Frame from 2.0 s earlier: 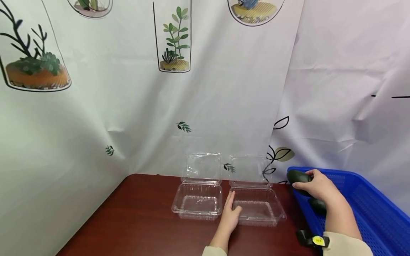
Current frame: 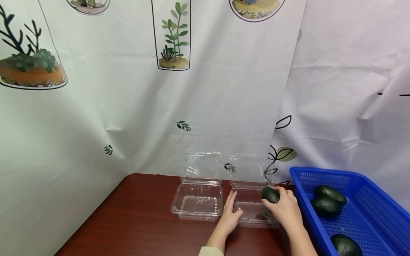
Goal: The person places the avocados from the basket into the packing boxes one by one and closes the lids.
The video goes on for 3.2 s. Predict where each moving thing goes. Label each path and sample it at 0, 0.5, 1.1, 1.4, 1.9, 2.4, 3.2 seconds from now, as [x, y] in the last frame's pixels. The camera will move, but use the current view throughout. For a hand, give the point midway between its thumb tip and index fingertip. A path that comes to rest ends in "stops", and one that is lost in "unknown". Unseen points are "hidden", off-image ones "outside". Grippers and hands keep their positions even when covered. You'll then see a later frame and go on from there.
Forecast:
dark green avocado: [271, 195] [269, 198] [266, 202] stops
right hand: [268, 197] [267, 201] [264, 206] [263, 206] [263, 207] stops

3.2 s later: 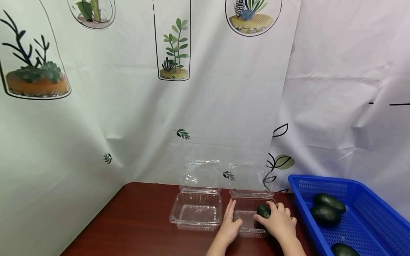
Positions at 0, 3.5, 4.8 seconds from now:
dark green avocado: [345, 251] [332, 206] [301, 182]
right hand: [260, 213] [329, 199] [300, 181]

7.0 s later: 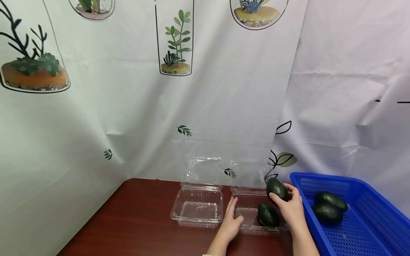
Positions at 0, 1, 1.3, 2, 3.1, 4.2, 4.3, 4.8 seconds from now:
dark green avocado: [277, 191] [265, 193] [259, 194] [251, 198] [243, 207] [244, 210] stops
left hand: [238, 210] [238, 210] [237, 209] [234, 205] stops
right hand: [278, 191] [266, 194] [259, 196] [249, 201] [241, 212] [244, 213] [244, 213] [245, 209]

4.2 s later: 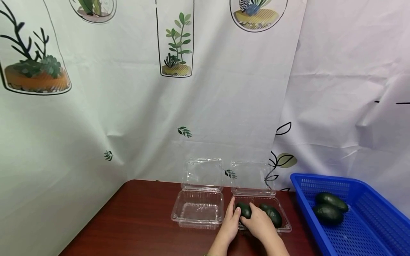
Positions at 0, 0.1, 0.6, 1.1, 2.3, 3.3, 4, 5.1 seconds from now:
dark green avocado: [272, 216] [272, 216] [272, 216] [272, 216] [272, 216] [272, 216] [272, 216] [262, 197]
dark green avocado: [244, 211] [244, 211] [245, 212] [247, 212] [247, 212] [247, 212] [247, 212] [244, 197]
left hand: [234, 204] [234, 204] [234, 204] [235, 205] [228, 198] [228, 197] [226, 197] [233, 210]
right hand: [244, 214] [244, 214] [246, 210] [265, 199] [275, 200] [276, 199] [281, 196] [278, 204]

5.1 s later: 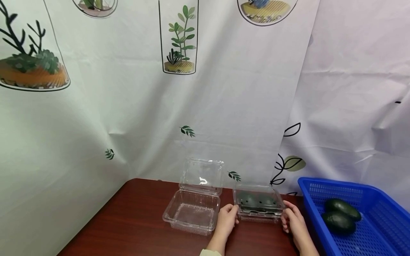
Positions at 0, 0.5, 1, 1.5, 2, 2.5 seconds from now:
clear plastic clamshell box: [258, 203] [259, 203] [259, 201] [263, 197] stops
dark green avocado: [267, 203] [267, 204] [268, 202] [272, 197] stops
dark green avocado: [248, 201] [248, 201] [249, 200] [253, 195] stops
left hand: [236, 214] [238, 213] [237, 210] [241, 208] [241, 208] [232, 191]
right hand: [284, 209] [283, 208] [283, 208] [290, 206] [299, 204] [292, 191]

